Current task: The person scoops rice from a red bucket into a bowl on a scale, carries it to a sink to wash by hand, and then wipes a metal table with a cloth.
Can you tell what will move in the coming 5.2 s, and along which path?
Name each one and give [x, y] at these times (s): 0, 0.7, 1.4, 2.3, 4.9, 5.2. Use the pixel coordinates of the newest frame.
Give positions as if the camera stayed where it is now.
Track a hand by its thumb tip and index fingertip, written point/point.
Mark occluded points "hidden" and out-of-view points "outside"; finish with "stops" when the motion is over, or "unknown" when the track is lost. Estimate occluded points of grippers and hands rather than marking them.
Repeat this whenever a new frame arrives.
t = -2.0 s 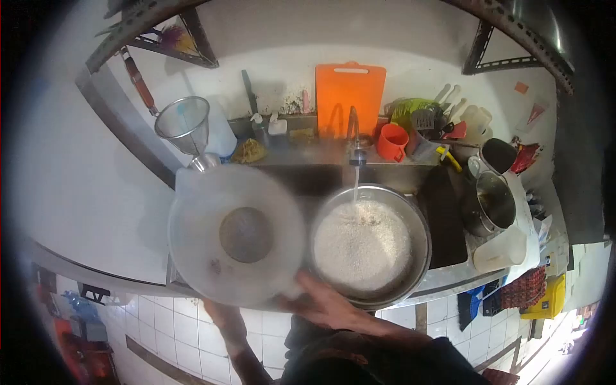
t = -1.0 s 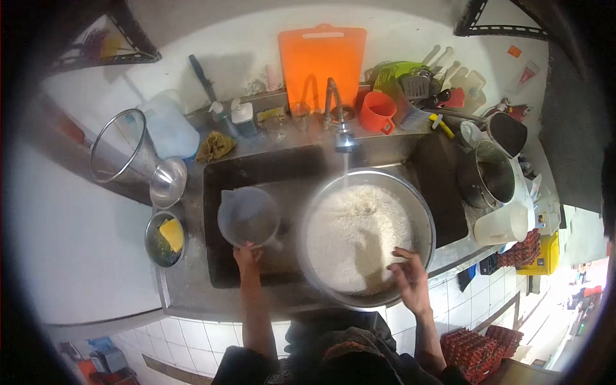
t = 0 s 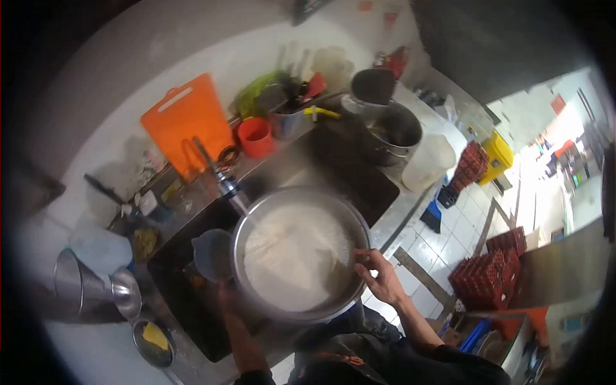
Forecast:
dark blue cloth: hidden hidden [536, 348] [536, 348] [520, 372] [515, 374]
left hand: [221, 278]/[226, 272] [206, 306]/[199, 299] [459, 283]/[457, 265] [471, 301]/[474, 288] [525, 370]/[523, 368] [517, 377]/[520, 372]
right hand: [360, 265]/[359, 251] [425, 286]/[425, 273] [456, 339]/[457, 334] [386, 374]/[383, 375] outside outside

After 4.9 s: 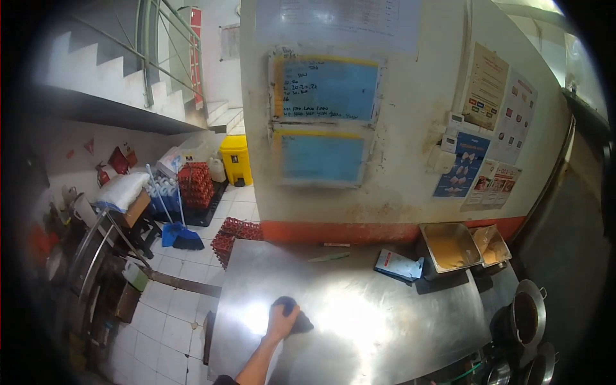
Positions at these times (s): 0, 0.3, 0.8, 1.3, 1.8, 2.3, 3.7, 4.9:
dark blue cloth: [295, 317] [263, 325] [257, 345] stops
left hand: [296, 309]/[292, 308] [266, 328]/[260, 317] [259, 345]/[251, 336] [261, 347]/[250, 332] [261, 347]/[246, 332] [264, 350]/[250, 332] stops
right hand: [423, 382]/[429, 378] [405, 367]/[414, 360] [394, 366]/[404, 362] stops

